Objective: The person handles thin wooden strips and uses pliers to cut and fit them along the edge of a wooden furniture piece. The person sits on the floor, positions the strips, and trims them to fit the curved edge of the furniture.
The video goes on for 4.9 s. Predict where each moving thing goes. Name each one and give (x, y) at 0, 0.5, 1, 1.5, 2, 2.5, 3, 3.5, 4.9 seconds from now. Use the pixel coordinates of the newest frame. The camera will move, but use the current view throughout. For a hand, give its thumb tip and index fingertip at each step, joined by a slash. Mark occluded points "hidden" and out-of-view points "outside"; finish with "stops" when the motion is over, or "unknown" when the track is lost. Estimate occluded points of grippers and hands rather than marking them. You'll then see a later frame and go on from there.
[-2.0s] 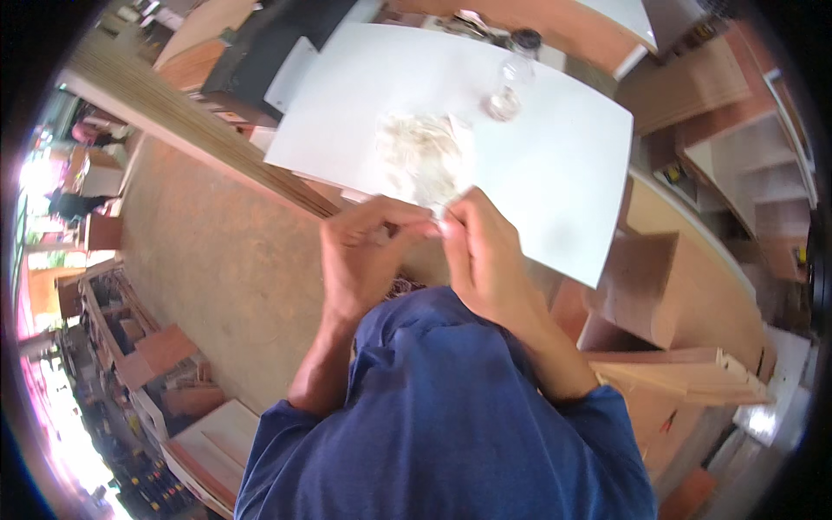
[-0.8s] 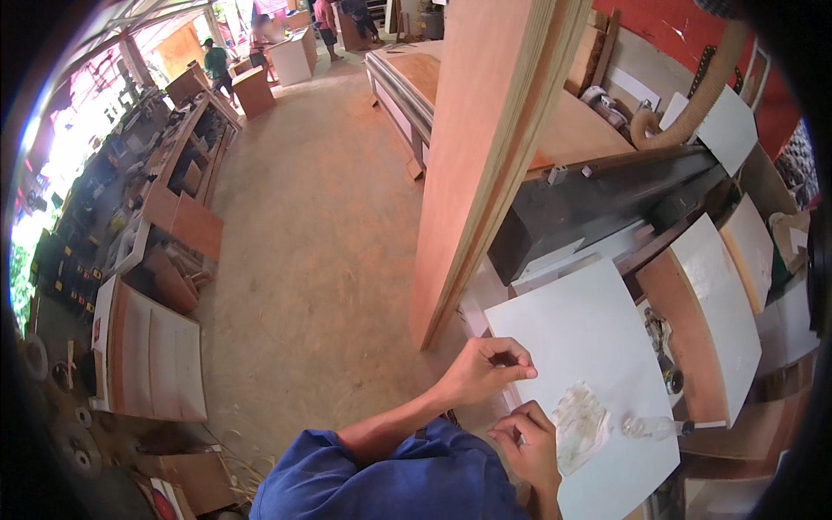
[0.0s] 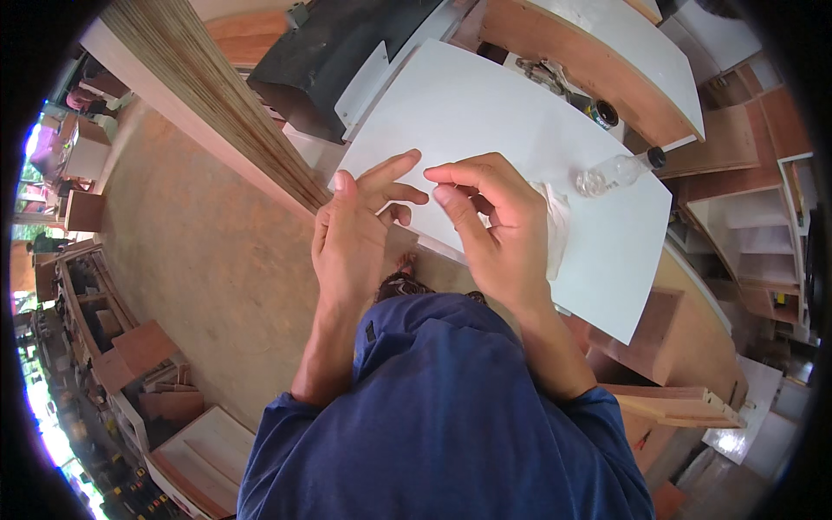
left hand: (329, 171)/(412, 164) (413, 241)/(409, 214) (407, 251)/(396, 226) (376, 240)/(373, 238) (329, 246)/(329, 243) (319, 244)/(342, 222) (377, 258)/(380, 209) (406, 252)/(411, 221) (377, 262)/(385, 195)
right hand: (437, 188)/(434, 173) (423, 209)/(420, 202) (405, 222)/(416, 219) (429, 226)/(433, 232) (376, 307)/(385, 303) (369, 246)/(362, 235) (416, 217)/(412, 209) (430, 212)/(435, 210) (397, 222)/(407, 214)

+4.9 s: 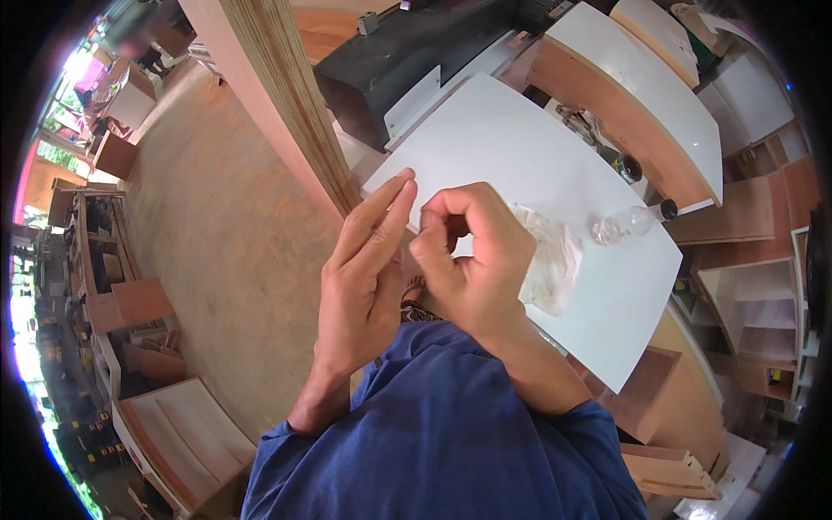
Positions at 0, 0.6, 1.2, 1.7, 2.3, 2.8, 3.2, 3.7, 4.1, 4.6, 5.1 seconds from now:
left hand: (392, 255)/(414, 191) (404, 248)/(437, 199) (398, 252)/(438, 186) (409, 232)/(452, 191) (364, 120)/(497, 172) (506, 178)/(535, 172) (507, 172)/(536, 160) (480, 158)/(509, 155) (566, 229)/(579, 221) (593, 230)/(590, 225) (615, 208)/(603, 212)
right hand: (420, 217)/(430, 211) (440, 214)/(456, 216) (447, 195)/(445, 178) (461, 196)/(468, 193) (502, 175)/(502, 161) (543, 195)/(552, 187) (524, 179)/(537, 172) (497, 171)/(506, 161) (571, 234)/(577, 250) (577, 265)/(574, 275) (558, 272)/(558, 273)

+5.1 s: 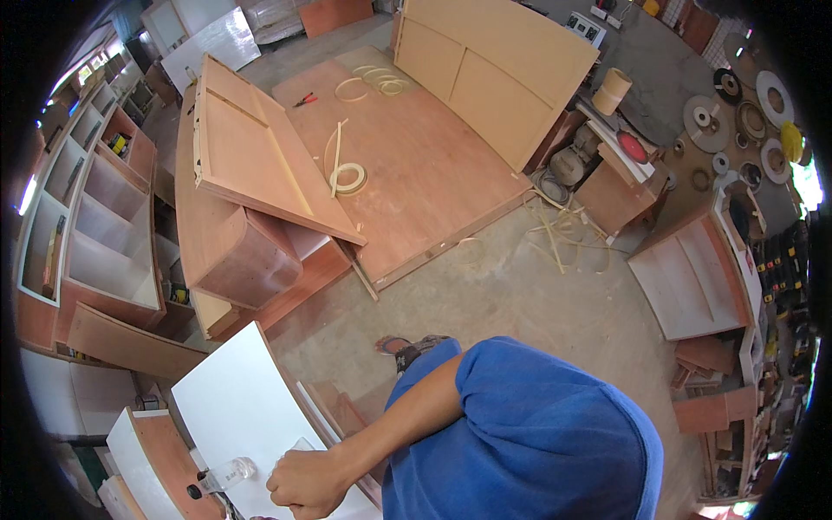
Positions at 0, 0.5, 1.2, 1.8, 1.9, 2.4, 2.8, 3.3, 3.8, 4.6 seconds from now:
right hand: (302, 505)/(301, 498) outside/(307, 510) (338, 517)/outside (302, 494)/outside (293, 490)/outside (323, 505)/outside (310, 492)/outside (360, 519)/outside (280, 470)/outside outside

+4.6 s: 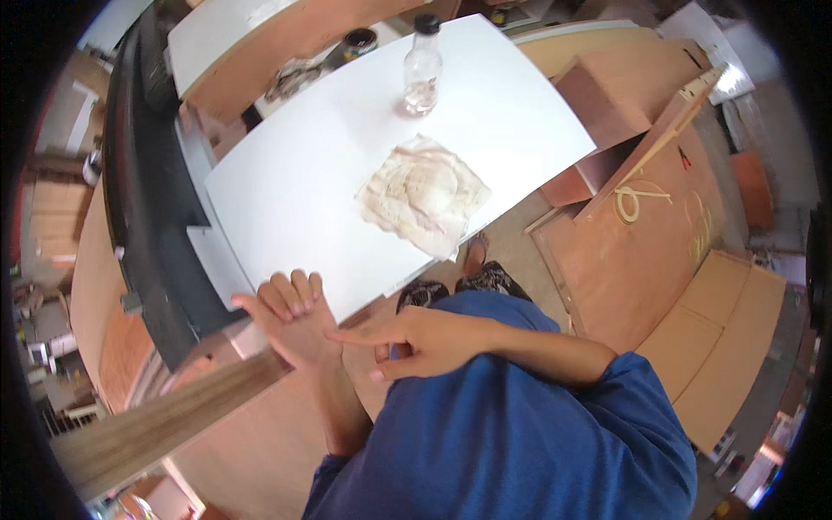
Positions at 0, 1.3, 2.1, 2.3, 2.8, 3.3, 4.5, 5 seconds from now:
left hand: (235, 290)/(282, 317) (696, 298)/(686, 305) (731, 255)/(728, 258) (728, 238)/(724, 239) (692, 239)/(689, 235) (738, 234)/(732, 239) (674, 160)/(675, 158) (681, 202)/(679, 200)
right hand: (380, 377)/(332, 336) (663, 335)/(665, 323) (702, 299)/(701, 295) (705, 305)/(703, 306) (715, 290)/(712, 292) (738, 299)/(734, 299) (681, 212)/(681, 210) (694, 205)/(693, 205)

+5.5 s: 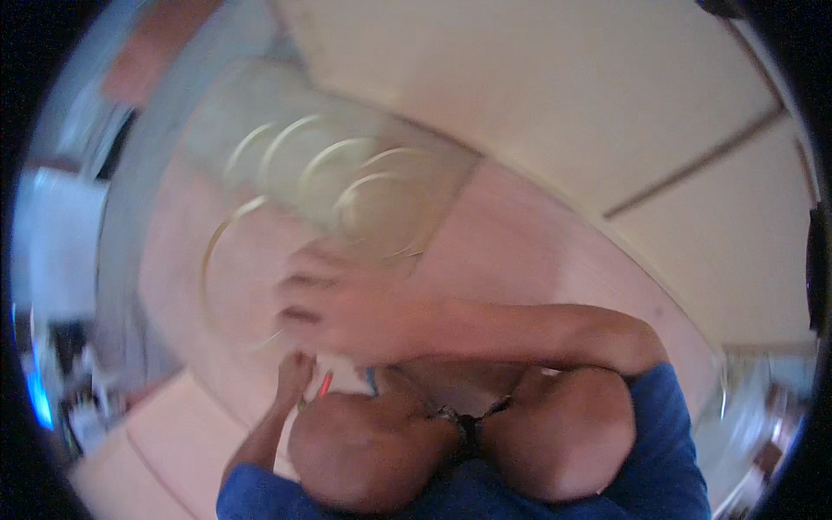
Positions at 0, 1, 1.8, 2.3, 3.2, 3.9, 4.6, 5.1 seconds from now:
thin wooden strip, tightly curled: (247, 273) (295, 346) (306, 311) (292, 310) (273, 369) (273, 291) stops
thin pale wooden strip, curved: (279, 140) (279, 140) (279, 140) (279, 140) (279, 140) (279, 140) (277, 122) (370, 148)
left hand: (283, 330)/(297, 332) (237, 320)/(235, 306) (314, 347)/(308, 307) (298, 360)/(291, 330) (211, 324)/(214, 313) (232, 275)/(221, 256) (237, 137)/(236, 129) (317, 85)/(330, 81)
right hand: (315, 346)/(302, 329) (434, 330)/(423, 326) (365, 265)/(350, 236) (349, 262)/(341, 252) (362, 346)/(348, 334) (439, 265)/(441, 260) (501, 409)/(497, 383) (546, 276)/(557, 198)

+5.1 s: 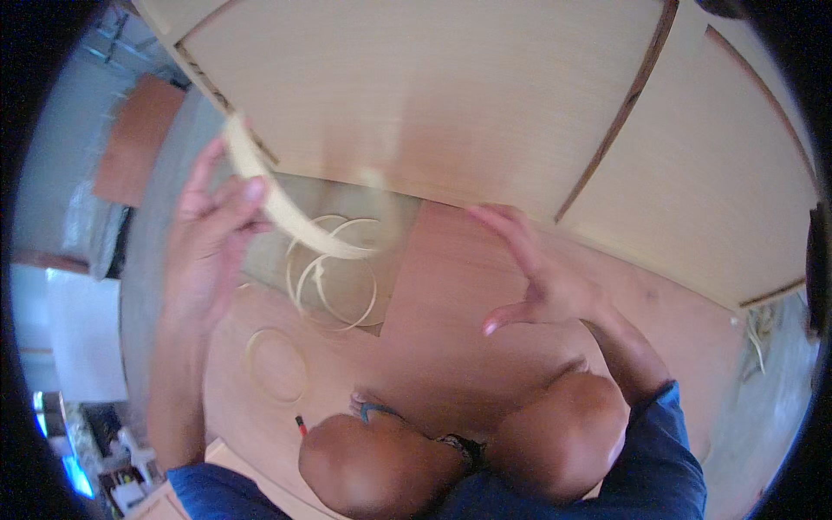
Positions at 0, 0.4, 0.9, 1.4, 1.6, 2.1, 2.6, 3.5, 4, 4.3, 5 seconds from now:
thin pale wooden strip, curved: (307, 234) (400, 216) (443, 223) (485, 249) (513, 264) (621, 307) (681, 260) (577, 292) (331, 62) (223, 138) (274, 129)
left hand: (231, 207)/(243, 198) (308, 150)/(286, 126) (249, 149)/(262, 146) (295, 284)/(292, 274) (341, 320)/(345, 303) (475, 323)/(466, 314) (495, 304)/(489, 291) (401, 326)/(390, 323) (276, 192)/(275, 194) (273, 173)/(278, 174) (270, 189)/(268, 188)
right hand: (481, 315)/(471, 236) (502, 311)/(494, 307) (561, 278)/(557, 269) (607, 253)/(617, 216) (625, 252)/(634, 217) (757, 272)/(750, 258) (784, 238)/(784, 221) (715, 248)/(722, 237) outside (256, 17)/outside unknown

